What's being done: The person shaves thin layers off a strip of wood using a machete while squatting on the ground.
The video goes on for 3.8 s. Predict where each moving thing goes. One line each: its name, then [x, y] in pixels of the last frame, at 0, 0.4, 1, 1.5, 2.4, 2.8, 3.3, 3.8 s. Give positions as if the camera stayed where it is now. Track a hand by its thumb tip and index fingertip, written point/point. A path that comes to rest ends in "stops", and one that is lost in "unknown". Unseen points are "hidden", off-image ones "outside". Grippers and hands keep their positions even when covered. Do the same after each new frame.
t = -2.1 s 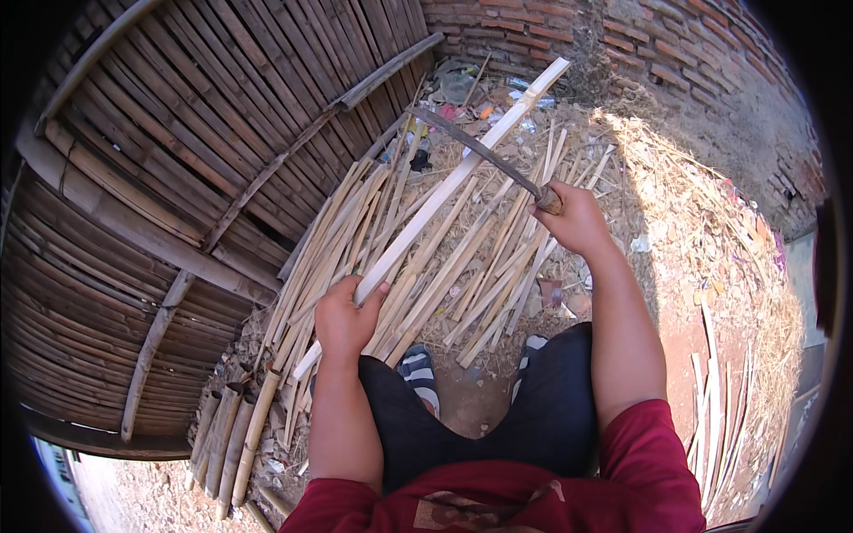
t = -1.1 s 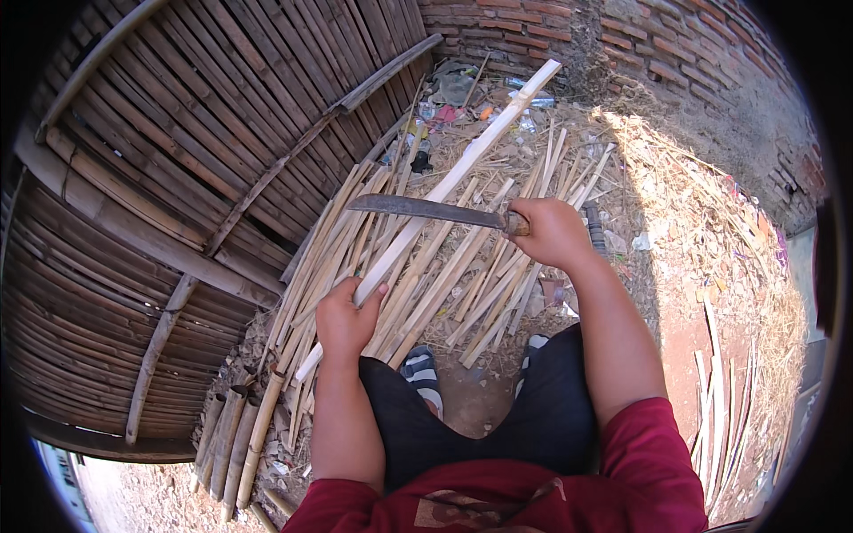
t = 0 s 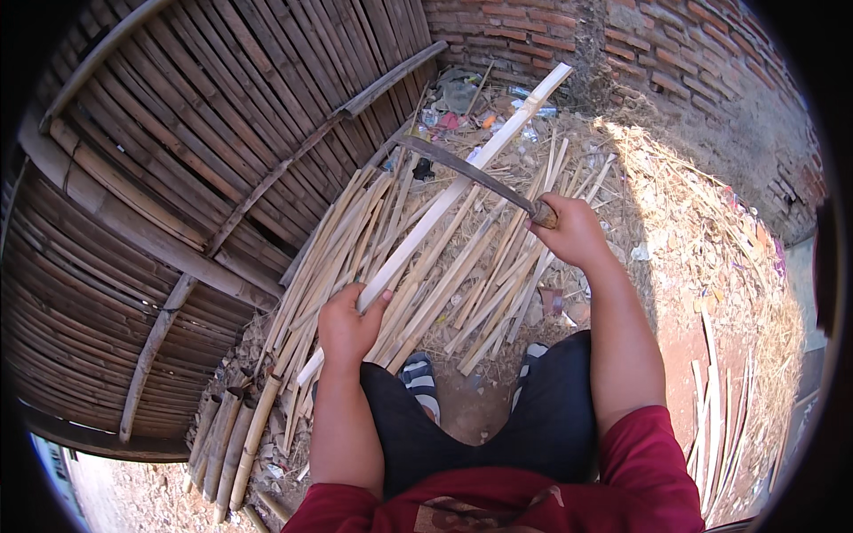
machete with wooden handle: [480, 176] [470, 184] [441, 226] [463, 189] [443, 222] [511, 161] [494, 163] [443, 232]
right hand: [528, 229]/[537, 209] [525, 229]/[537, 216] [510, 246]/[516, 230] [525, 232]/[532, 215] [514, 244]/[519, 225] [539, 217]/[550, 204] [534, 222]/[546, 208] [511, 254]/[518, 232]

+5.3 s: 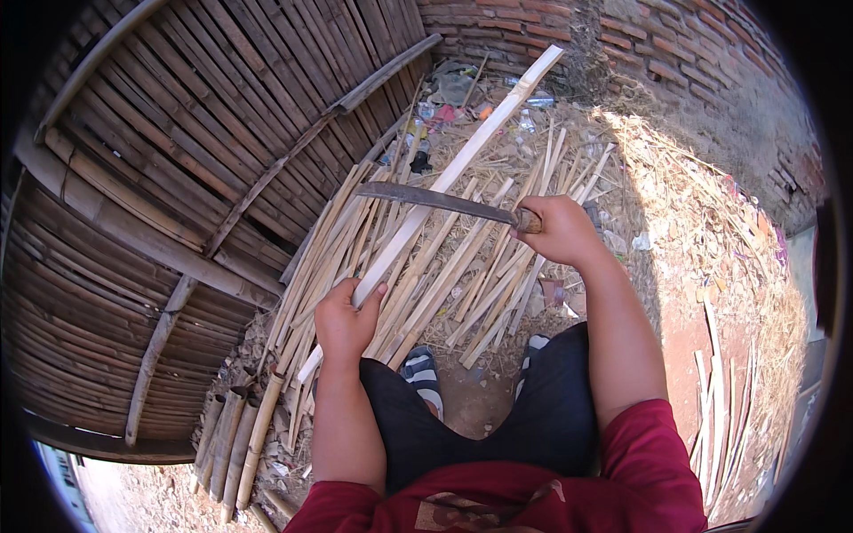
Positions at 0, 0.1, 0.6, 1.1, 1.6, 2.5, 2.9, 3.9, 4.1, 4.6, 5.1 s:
machete with wooden handle: [450, 203] [486, 159] [423, 243] [458, 185] [504, 153] [471, 176] [459, 191] [483, 161] [441, 217] [493, 154] [457, 198]
right hand: [515, 233]/[521, 213] [530, 215]/[540, 197] [500, 255]/[501, 239] [518, 228]/[527, 213] [539, 209]/[551, 194] [528, 224]/[537, 205] [524, 230]/[528, 207] [531, 218]/[541, 198] [509, 244]/[515, 222] [532, 214]/[543, 194] [518, 234]/[522, 208]

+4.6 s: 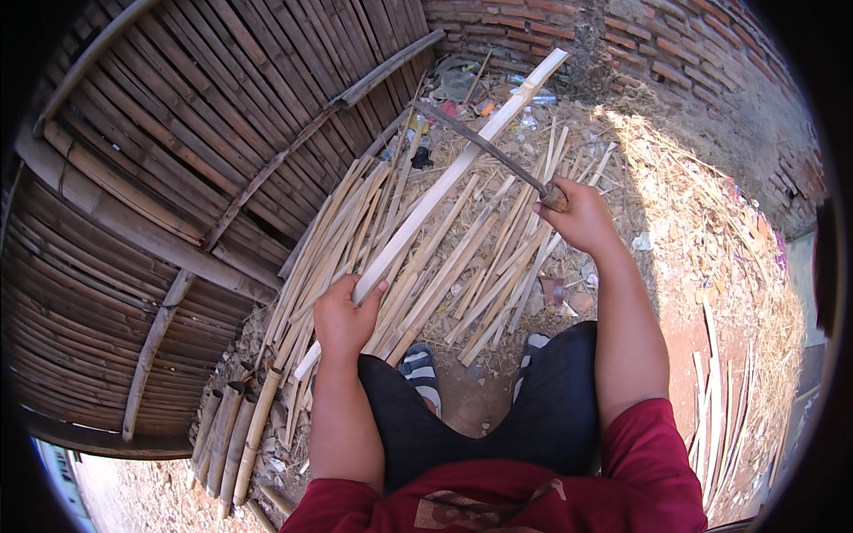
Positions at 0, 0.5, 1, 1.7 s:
machete with wooden handle: [493, 151] [456, 194] [439, 217] [448, 206]
right hand: [532, 211]/[543, 191] [518, 230]/[523, 205] [511, 243]/[514, 219] [515, 240]/[518, 215]

